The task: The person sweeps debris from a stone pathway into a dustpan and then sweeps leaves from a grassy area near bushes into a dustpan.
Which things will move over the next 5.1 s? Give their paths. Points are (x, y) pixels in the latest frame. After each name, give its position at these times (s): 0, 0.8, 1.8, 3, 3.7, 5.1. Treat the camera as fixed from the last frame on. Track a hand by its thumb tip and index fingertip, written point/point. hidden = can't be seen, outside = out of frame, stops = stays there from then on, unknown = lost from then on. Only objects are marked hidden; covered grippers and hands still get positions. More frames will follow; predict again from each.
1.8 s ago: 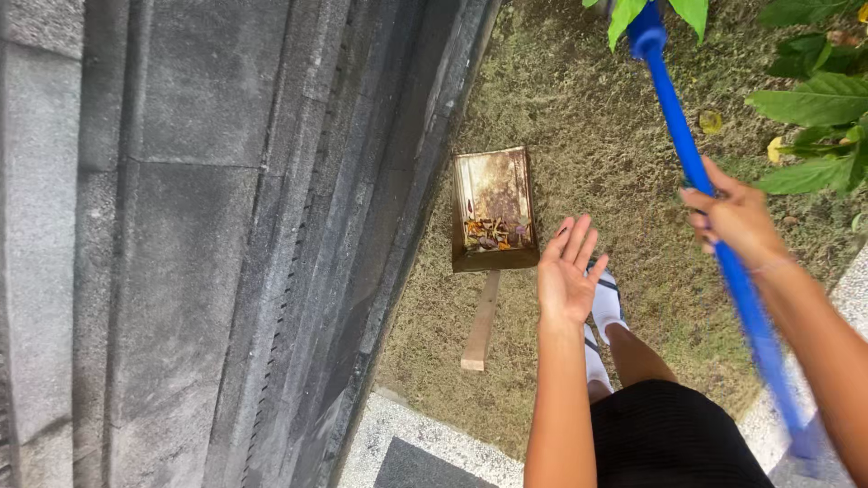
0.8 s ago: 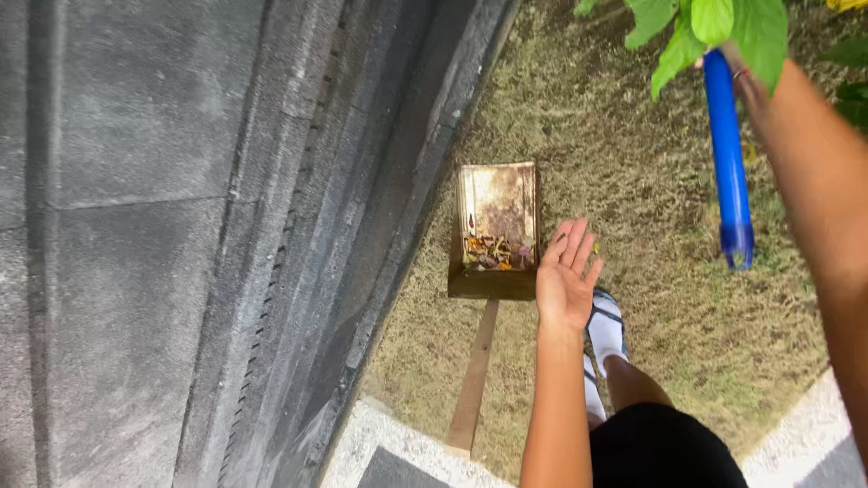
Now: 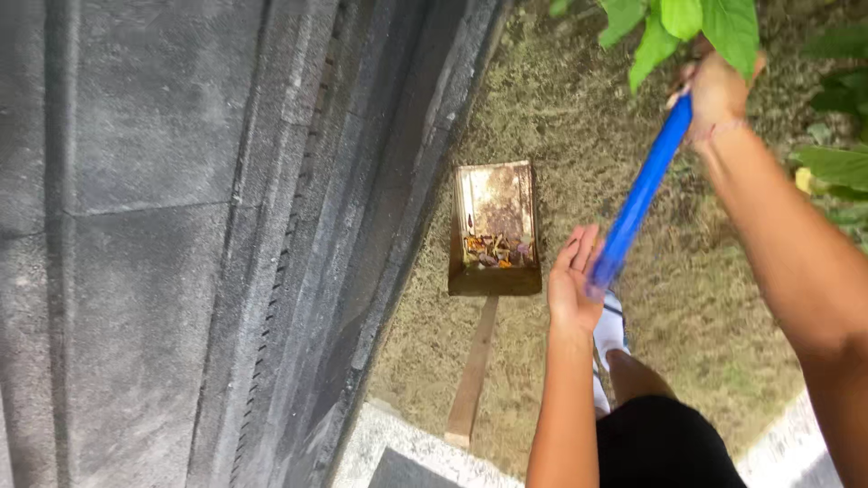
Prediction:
blue-handled straw broom: (684, 108) (788, 305) outside outside hidden hidden
left hand: (572, 246)/(580, 227) (590, 393)/(599, 356) outside outside outside unknown
right hand: (702, 49)/(706, 48) (775, 325)/(770, 308) outside outside unknown

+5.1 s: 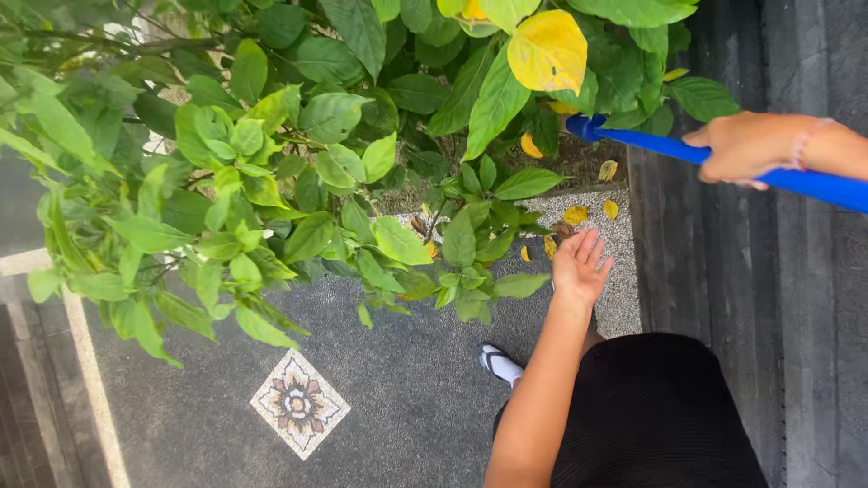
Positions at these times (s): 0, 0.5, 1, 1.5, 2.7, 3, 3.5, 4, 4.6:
blue-handled straw broom: (678, 149) (692, 161) (602, 175) (616, 261) (572, 396) (498, 348) (381, 332) (235, 292) (91, 134)
pile of yellow fallen leaves: (502, 244) (502, 244) (502, 244) (502, 244) (444, 271) (441, 259) (427, 260) (433, 250) (433, 250)
left hand: (576, 238)/(586, 228) (576, 251)/(584, 242) (578, 256)/(585, 247) (567, 276)/(577, 267) (501, 359)/(511, 348) (458, 367)/(472, 356) (313, 345)/(334, 332) (180, 259)/(204, 248) (133, 101)/(149, 99)
right hand: (709, 175)/(686, 147) (731, 191)/(712, 163) (606, 187)/(598, 171) (632, 287)/(635, 267) (573, 441)/(580, 404) (494, 366)/(509, 351) (381, 357)/(393, 350) (238, 328)/(253, 310) (94, 142)/(92, 142)

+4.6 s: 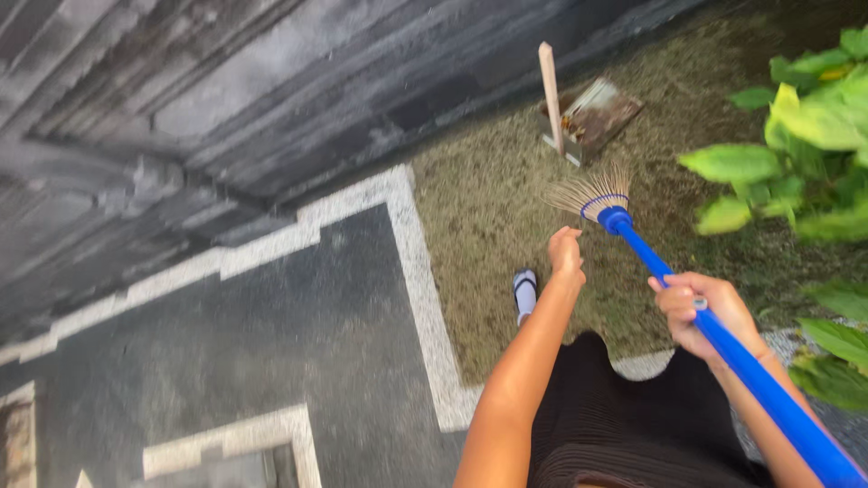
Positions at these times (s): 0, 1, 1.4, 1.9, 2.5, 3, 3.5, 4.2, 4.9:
blue-handled straw broom: (659, 268) (652, 211) (621, 237) (717, 306) outside outside outside outside outside
metal dustpan with wooden handle: (591, 122) (576, 109) (565, 168) (589, 208) (656, 328) (724, 425) outside outside (783, 471)
left hand: (578, 229)/(571, 226) (551, 123)/(541, 116) (545, 166)/(538, 155) (574, 240)/(564, 234) (614, 366)/(602, 361) outside outside outside outside
right hand: (673, 277)/(656, 279) (633, 235)/(631, 240) (610, 261)/(618, 267) (710, 317)/(706, 328) outside outside outside outside outside

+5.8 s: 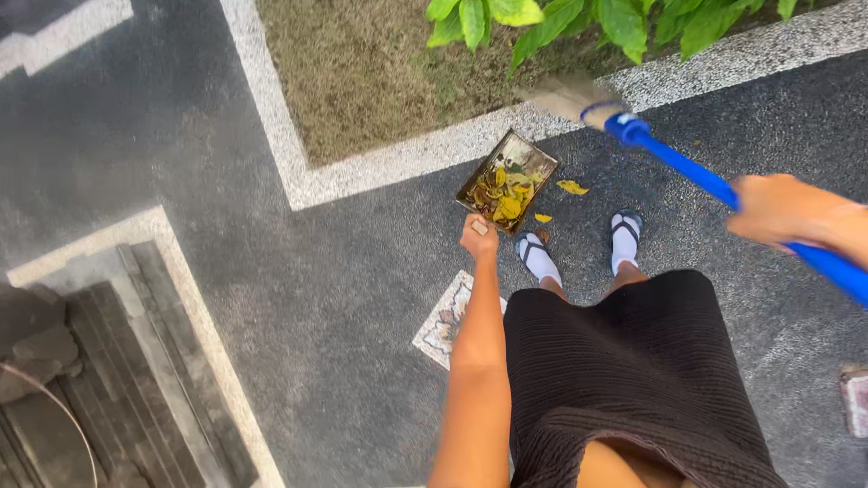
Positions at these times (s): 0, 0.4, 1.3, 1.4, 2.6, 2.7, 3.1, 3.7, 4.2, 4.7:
blue-handled straw broom: (698, 175) (741, 149) (697, 261) (679, 290) (572, 299) (560, 301) (462, 316) (276, 461) outside outside
metal dustpan with wooden handle: (506, 184) (508, 201) (518, 313) (515, 319) (494, 385) (493, 404) (464, 422) (375, 465) outside outside
pile of yellow fallen leaves: (507, 198) (505, 209) (517, 295) (515, 301) (513, 330) (514, 342) (492, 361) (416, 389) (313, 473) (348, 479)
left hand: (489, 220)/(483, 220) (496, 236)/(492, 238) (517, 354)/(509, 355) (516, 356)/(508, 358) (519, 411)/(516, 419) (519, 423)/(516, 431) (494, 439)/(491, 447) outside outside outside
right hand: (738, 225)/(743, 216) (822, 193)/(800, 168) (735, 286)/(748, 281) (729, 322)/(740, 318) (604, 300)/(596, 285) (603, 296)/(577, 281) (484, 314)/(492, 306) (282, 449)/(282, 448) outside outside

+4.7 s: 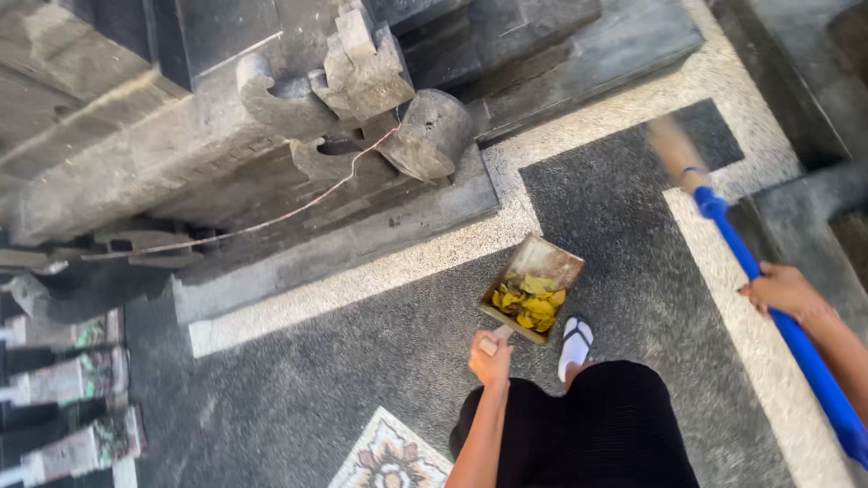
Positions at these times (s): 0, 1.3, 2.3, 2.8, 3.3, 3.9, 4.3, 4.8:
blue-handled straw broom: (740, 253) (658, 212) (499, 359) (450, 354) (595, 360) (677, 336) outside outside
metal dustpan with wooden handle: (533, 289) (461, 261) (414, 283) (387, 287) (444, 278) (538, 243) (696, 73) outside
pile of yellow fallen leaves: (529, 302) (459, 272) (409, 292) (381, 297) (438, 285) (534, 261) (687, 89) outside
left hand: (502, 342)/(496, 343) (419, 294)/(413, 291) (373, 297)/(367, 293) (351, 295)/(346, 291) (403, 269)/(397, 267) (519, 228)/(512, 221) (635, 94)/(631, 88) outside
right hand: (727, 284)/(734, 288) (679, 256)/(665, 225) (524, 409)/(515, 371) (446, 375)/(463, 365) (588, 405)/(599, 400) (751, 385)/(735, 360) outside outside

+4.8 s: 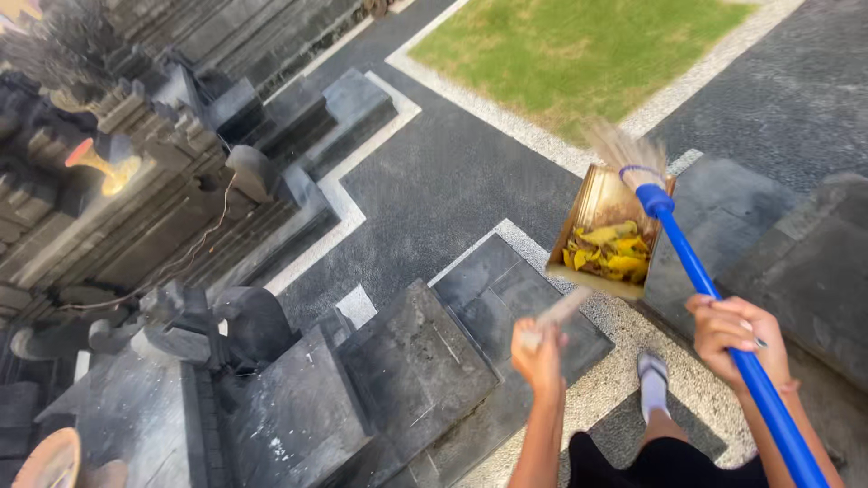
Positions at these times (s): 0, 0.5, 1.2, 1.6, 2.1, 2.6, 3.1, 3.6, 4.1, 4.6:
blue-handled straw broom: (692, 264) (632, 50) outside outside outside outside outside outside outside outside
metal dustpan with wooden handle: (610, 236) (570, 56) outside outside outside outside outside outside outside outside
pile of yellow fallen leaves: (608, 252) (574, 71) (525, 4) outside outside outside outside outside outside outside
left hand: (551, 334)/(540, 336) (544, 107)/(535, 107) (506, 6)/(500, 7) outside outside outside outside outside outside outside
right hand: (728, 302)/(721, 299) (651, 68)/(653, 70) outside outside outside outside outside outside outside outside

